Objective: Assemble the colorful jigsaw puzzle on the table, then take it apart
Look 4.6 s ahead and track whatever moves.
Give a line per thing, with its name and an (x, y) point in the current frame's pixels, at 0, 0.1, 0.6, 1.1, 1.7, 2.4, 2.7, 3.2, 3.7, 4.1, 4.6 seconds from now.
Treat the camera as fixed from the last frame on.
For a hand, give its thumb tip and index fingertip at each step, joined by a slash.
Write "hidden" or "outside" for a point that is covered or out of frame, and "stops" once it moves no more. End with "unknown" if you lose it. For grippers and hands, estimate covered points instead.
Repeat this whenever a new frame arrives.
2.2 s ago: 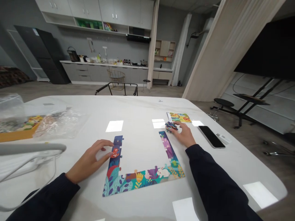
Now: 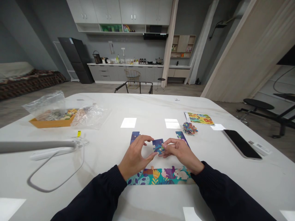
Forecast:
dark blue puzzle edge piece with green leaves: (159, 146) (155, 143) (143, 136) stops
blue and brown puzzle piece with leaves: (189, 126) (189, 126) (189, 126) (189, 126) (189, 126) (189, 126) (190, 127) (189, 125) (159, 141) (160, 144) (158, 144)
left hand: (155, 151)/(154, 141) (150, 148)/(150, 136) (140, 139)/(142, 130) (141, 138)/(143, 134) (139, 138)/(142, 136) (135, 134)/(137, 129) (133, 133)/(135, 128) (134, 132)/(137, 128) (159, 144)/(154, 137) (158, 146)/(157, 138) (157, 150)/(156, 142)
right hand: (161, 144)/(163, 147) (162, 142)/(163, 143) (162, 142)/(164, 142) (162, 143)/(164, 143) (170, 137)/(171, 136) (188, 128)/(191, 123) (187, 128)/(191, 124) (188, 126)/(192, 123) (161, 148)/(162, 137) (163, 141)/(165, 143) (163, 141)/(165, 146)

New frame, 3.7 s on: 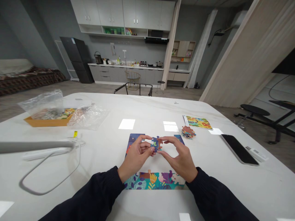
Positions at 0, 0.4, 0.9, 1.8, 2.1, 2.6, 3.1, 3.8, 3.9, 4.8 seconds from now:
blue and brown puzzle piece with leaves: (157, 144) (158, 147) (156, 147) (141, 144) stops
reddish-brown puzzle piece: (188, 130) (188, 130) (188, 130) (188, 130) (188, 130) (188, 130) (188, 130) (188, 130) (189, 131) (156, 150)
left hand: (157, 147)/(152, 140) (156, 149)/(155, 141) (155, 153)/(154, 144) (140, 147)/(141, 146) (141, 146)/(142, 139) (139, 147)/(142, 145) (138, 148)/(142, 147) (139, 148)/(143, 146) (139, 148)/(142, 145) (152, 151)/(151, 143)
right hand: (159, 151)/(161, 140) (161, 144)/(163, 146) (161, 144)/(163, 149) (162, 144)/(162, 146) (162, 145)/(162, 147) (162, 146)/(162, 147) (162, 146)/(161, 147) (188, 133)/(190, 128) (189, 133)/(191, 128) (157, 149)/(158, 148)

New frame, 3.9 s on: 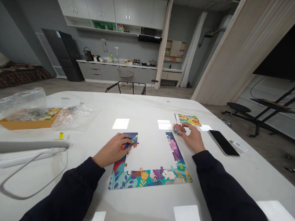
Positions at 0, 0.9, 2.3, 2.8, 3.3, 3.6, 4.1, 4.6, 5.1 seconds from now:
reddish-brown puzzle piece: (179, 128) (145, 148) (131, 152) stops
brown puzzle piece with a teal tip: hidden (177, 127) (177, 127) (177, 127) (177, 127) (177, 127) (179, 126) (139, 142) (131, 163)
left hand: (131, 147)/(134, 144) (142, 149)/(142, 141) (131, 156)/(138, 156) (131, 157)/(136, 154) (131, 155)/(135, 155) (131, 150)/(135, 149) (130, 147)/(133, 145) (137, 142)/(133, 143) (130, 160)/(129, 160)
right hand: (180, 130)/(182, 125) (147, 147)/(149, 146) (152, 141)/(154, 140) (153, 141)/(154, 142) (174, 128)/(176, 125) (177, 129)/(180, 124) (179, 128)/(185, 124) (144, 150)/(149, 141) (142, 162)/(138, 153)

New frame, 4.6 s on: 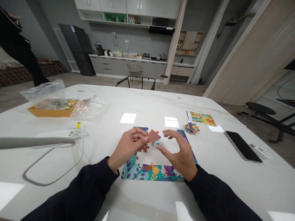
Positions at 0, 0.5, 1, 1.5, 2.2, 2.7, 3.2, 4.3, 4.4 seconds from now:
brown puzzle piece with a teal tip: (153, 137) (143, 156) stops
blue puzzle piece with a yellow moon: (191, 126) (191, 126) (191, 126) (191, 126) (193, 127) (191, 126) (157, 148) (152, 132) (152, 132)
left hand: (151, 137)/(146, 137) (142, 153)/(141, 153) (144, 161)/(143, 154) (142, 153)/(141, 154) (138, 137)/(136, 138) (144, 136)/(141, 136) (157, 148)/(156, 140) (150, 134)/(152, 131) (150, 134)/(152, 132)
right hand: (158, 145)/(163, 137) (154, 157)/(151, 148) (154, 158)/(151, 148) (188, 126)/(190, 120) (193, 128)/(196, 122) (186, 129)/(190, 120) (157, 148)/(157, 141) (164, 141)/(165, 138) (164, 141)/(165, 138)

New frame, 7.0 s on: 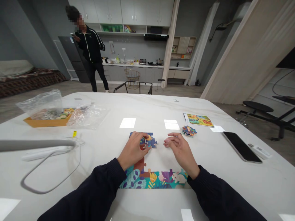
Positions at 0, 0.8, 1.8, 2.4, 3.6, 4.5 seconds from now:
blue puzzle piece with pink and yellow stripes: (189, 130) (189, 130) (190, 130) (190, 130) (164, 138) (158, 143)
left hand: (149, 147)/(150, 140) (147, 147)/(150, 145) (145, 141)/(148, 139) (146, 141)/(148, 139) (144, 140)/(147, 139) (148, 149)/(153, 147)
right hand: (165, 139)/(169, 136) (183, 131)/(186, 127) (190, 131)/(195, 128) (191, 133)/(193, 129) (167, 138)/(168, 134) (159, 147)/(157, 143)

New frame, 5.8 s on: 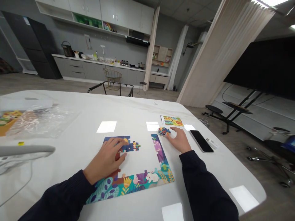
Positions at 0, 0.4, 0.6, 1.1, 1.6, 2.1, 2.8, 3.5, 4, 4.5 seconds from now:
blue and orange puzzle piece: (164, 131) (165, 130) (158, 130) (136, 150) (135, 151) (132, 150) (125, 158) stops
left hand: (124, 152)/(129, 145) (122, 146)/(125, 143) (123, 147)/(125, 142) (133, 158)/(133, 150) (130, 159)/(132, 147) (130, 155)/(129, 147) (124, 163)/(125, 160) (122, 163)/(123, 154) (121, 161)/(125, 157) (121, 163)/(125, 157)
right hand: (167, 133)/(170, 127) (167, 133)/(169, 128) (156, 135)/(160, 129) (131, 157)/(136, 145) (136, 148)/(137, 147) (136, 147)/(138, 148) (136, 151)/(136, 152) (134, 163)/(129, 156) stops

